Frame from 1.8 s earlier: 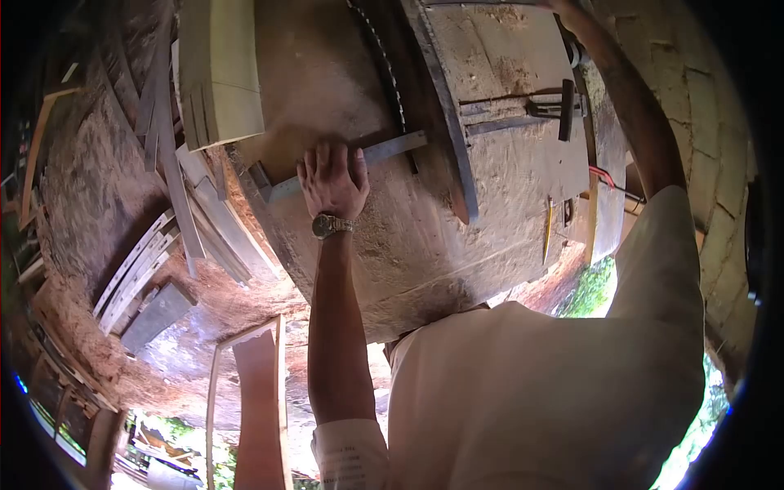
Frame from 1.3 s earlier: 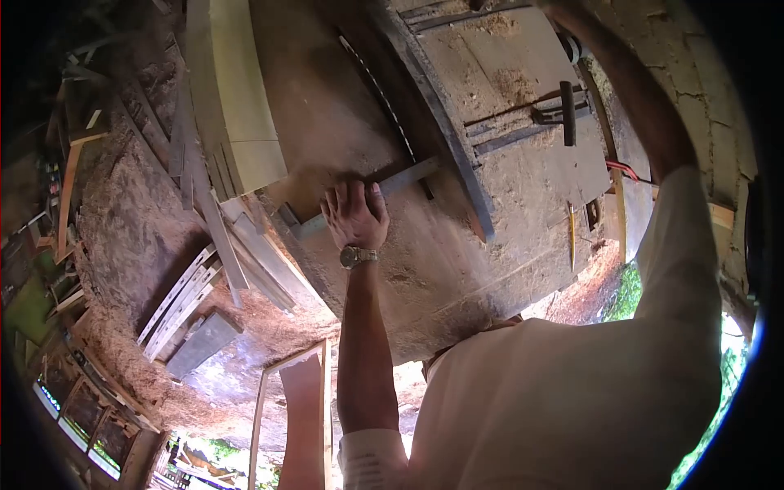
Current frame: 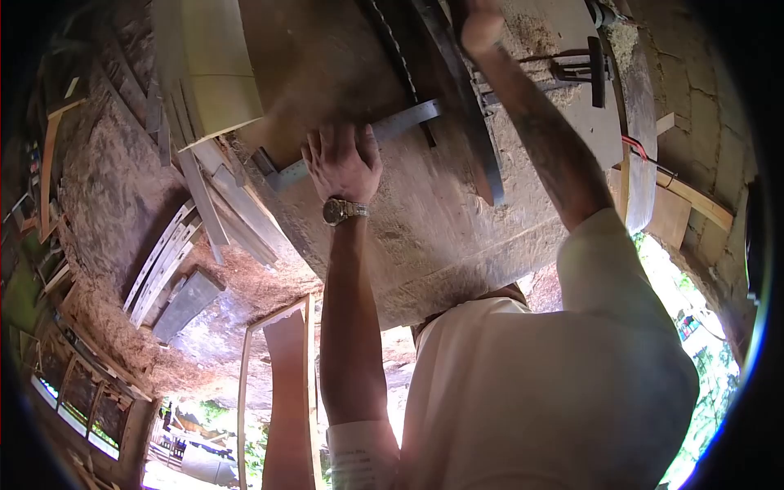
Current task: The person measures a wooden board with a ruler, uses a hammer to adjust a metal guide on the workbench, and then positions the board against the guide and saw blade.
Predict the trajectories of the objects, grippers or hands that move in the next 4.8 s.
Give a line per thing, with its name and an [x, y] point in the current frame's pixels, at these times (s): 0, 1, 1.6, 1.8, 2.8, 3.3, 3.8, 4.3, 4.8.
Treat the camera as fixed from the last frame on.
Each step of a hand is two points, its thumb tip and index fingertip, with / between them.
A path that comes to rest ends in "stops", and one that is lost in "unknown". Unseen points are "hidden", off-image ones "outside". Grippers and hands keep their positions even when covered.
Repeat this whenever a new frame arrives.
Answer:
metal try square ruler: [374, 132] [376, 128] [380, 127] [376, 128] [291, 161] [287, 165] [278, 153] [285, 159] [291, 171]
long dark saw guide fence: [463, 92] [467, 110] [472, 109] [478, 126] [479, 130] [478, 120] [471, 107] [473, 106] [481, 103]
left hand: [366, 126]/[350, 128] [369, 127]/[347, 123] [370, 126]/[348, 126] [372, 126]/[348, 129] [368, 105]/[336, 111] [368, 107]/[335, 113] [363, 96]/[334, 101] [370, 105]/[340, 111] [374, 109]/[348, 128]
right hand: outside outside [485, 8]/outside [534, 121]/[509, 94] [522, 166]/[504, 143] [520, 165]/[503, 143] [512, 166]/[502, 150] [510, 166]/[500, 146] [516, 164]/[500, 141]

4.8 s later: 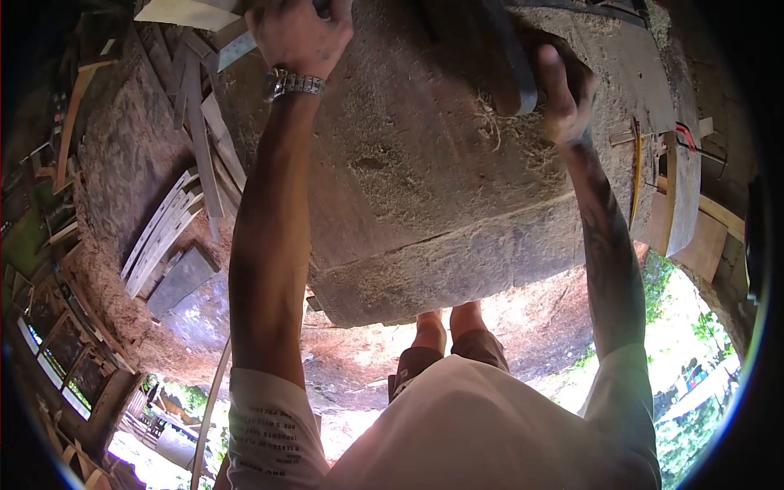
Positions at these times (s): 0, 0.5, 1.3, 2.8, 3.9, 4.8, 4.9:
metal try square ruler: [240, 47] [242, 47] [242, 46] outside outside outside outside
long dark saw guide fence: [508, 51] [500, 54] [462, 27] stops
pale wooden board: [190, 11] [190, 11] [190, 11] [190, 11] outside hidden hidden
left hand: outside/[317, 0] outside outside outside outside outside outside
right hand: [552, 47]/[527, 32] [557, 49]/[534, 41] [576, 38]/[553, 17] outside outside outside outside

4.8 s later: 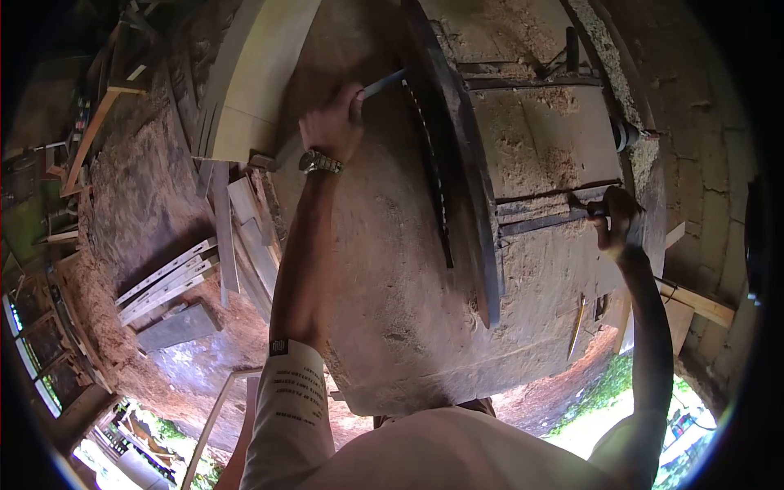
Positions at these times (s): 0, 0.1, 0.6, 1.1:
metal try square ruler: [371, 89] [363, 84] [317, 95] [306, 110]
left hand: [358, 94]/[358, 87] [353, 89]/[351, 82] [305, 104]/[301, 96] [347, 89]/[349, 80]

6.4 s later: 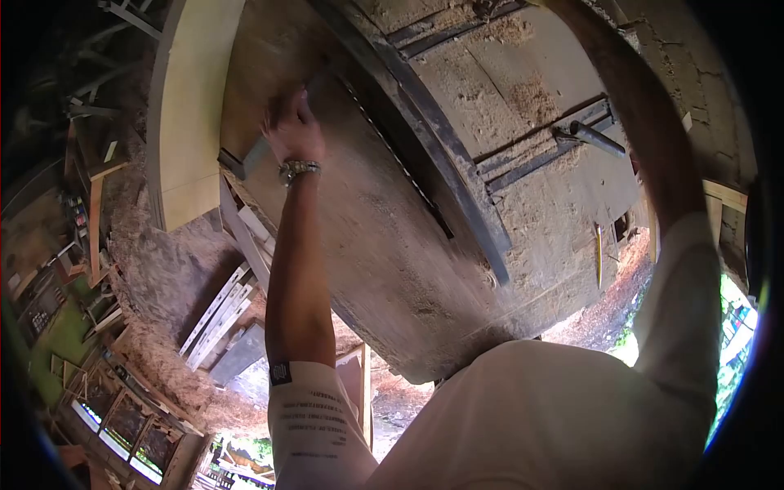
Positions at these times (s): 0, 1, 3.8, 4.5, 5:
metal try square ruler: [263, 147] [261, 151] [272, 167] [418, 311] [418, 311]
claw hammer: hidden hidden hidden [592, 259] [661, 309]
left hand: [299, 95]/[301, 85] [299, 100]/[297, 92] [285, 99]/[281, 89] [389, 286]/[376, 285] [477, 239]/[461, 225]
right hand: outside outside [690, 178]/[694, 166] [586, 260]/[592, 255] [648, 331]/[654, 314]

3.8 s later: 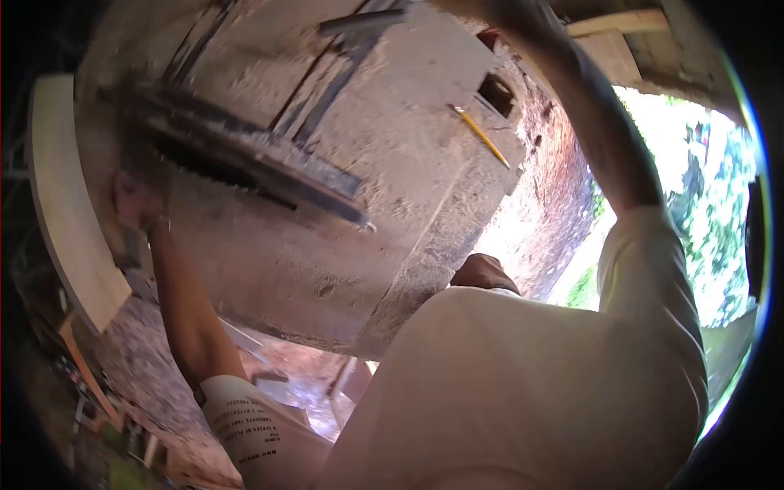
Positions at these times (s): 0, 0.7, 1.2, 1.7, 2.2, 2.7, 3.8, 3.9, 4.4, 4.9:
metal try square ruler: [137, 239] [322, 289] stops
claw hammer: hidden [500, 147] [596, 149] [456, 124] [302, 125] [278, 120] [296, 201] [323, 224] [339, 215] [487, 224]
left hand: [126, 179]/[121, 173] [280, 284]/[270, 289] [297, 196]/[281, 192] [279, 186]/[287, 188] [277, 190]/[291, 192] [281, 189]/[292, 194] [278, 187]/[290, 187] [277, 187]/[291, 189] [277, 183]/[295, 184] [297, 184]/[281, 180]
right hand: outside [494, 151]/[497, 143] [595, 180]/[590, 159] [457, 149]/[421, 144] [261, 134]/[290, 128] [243, 130]/[264, 127] [184, 109]/[218, 120] [277, 141]/[299, 155] [280, 156]/[301, 157] [560, 269]/[562, 260]

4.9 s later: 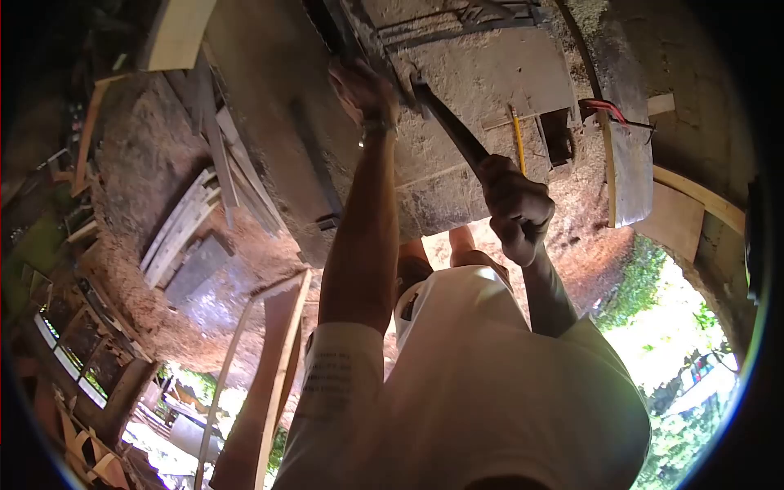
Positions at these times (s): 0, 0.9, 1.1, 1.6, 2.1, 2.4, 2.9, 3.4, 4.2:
claw hammer: [459, 132] [540, 209] [520, 193] [512, 202] [517, 207] [507, 214] [497, 213] [485, 218] [525, 202]
small metal nail: hidden [391, 171] [403, 187] [434, 188] [436, 200] [437, 201] [436, 194] [432, 196] hidden
left hand: [365, 62]/[358, 56] [398, 175]/[393, 166] [406, 185]/[402, 178] [432, 195]/[433, 193] [434, 204]/[431, 200] [431, 203]/[426, 201] stops
right hand: [498, 221]/[505, 222] [572, 228]/[569, 216] [558, 227]/[552, 214] [519, 244]/[527, 240] [524, 250]/[528, 245] [516, 251]/[523, 245] [491, 229]/[499, 227] [483, 233]/[491, 225] [519, 221]/[527, 221]

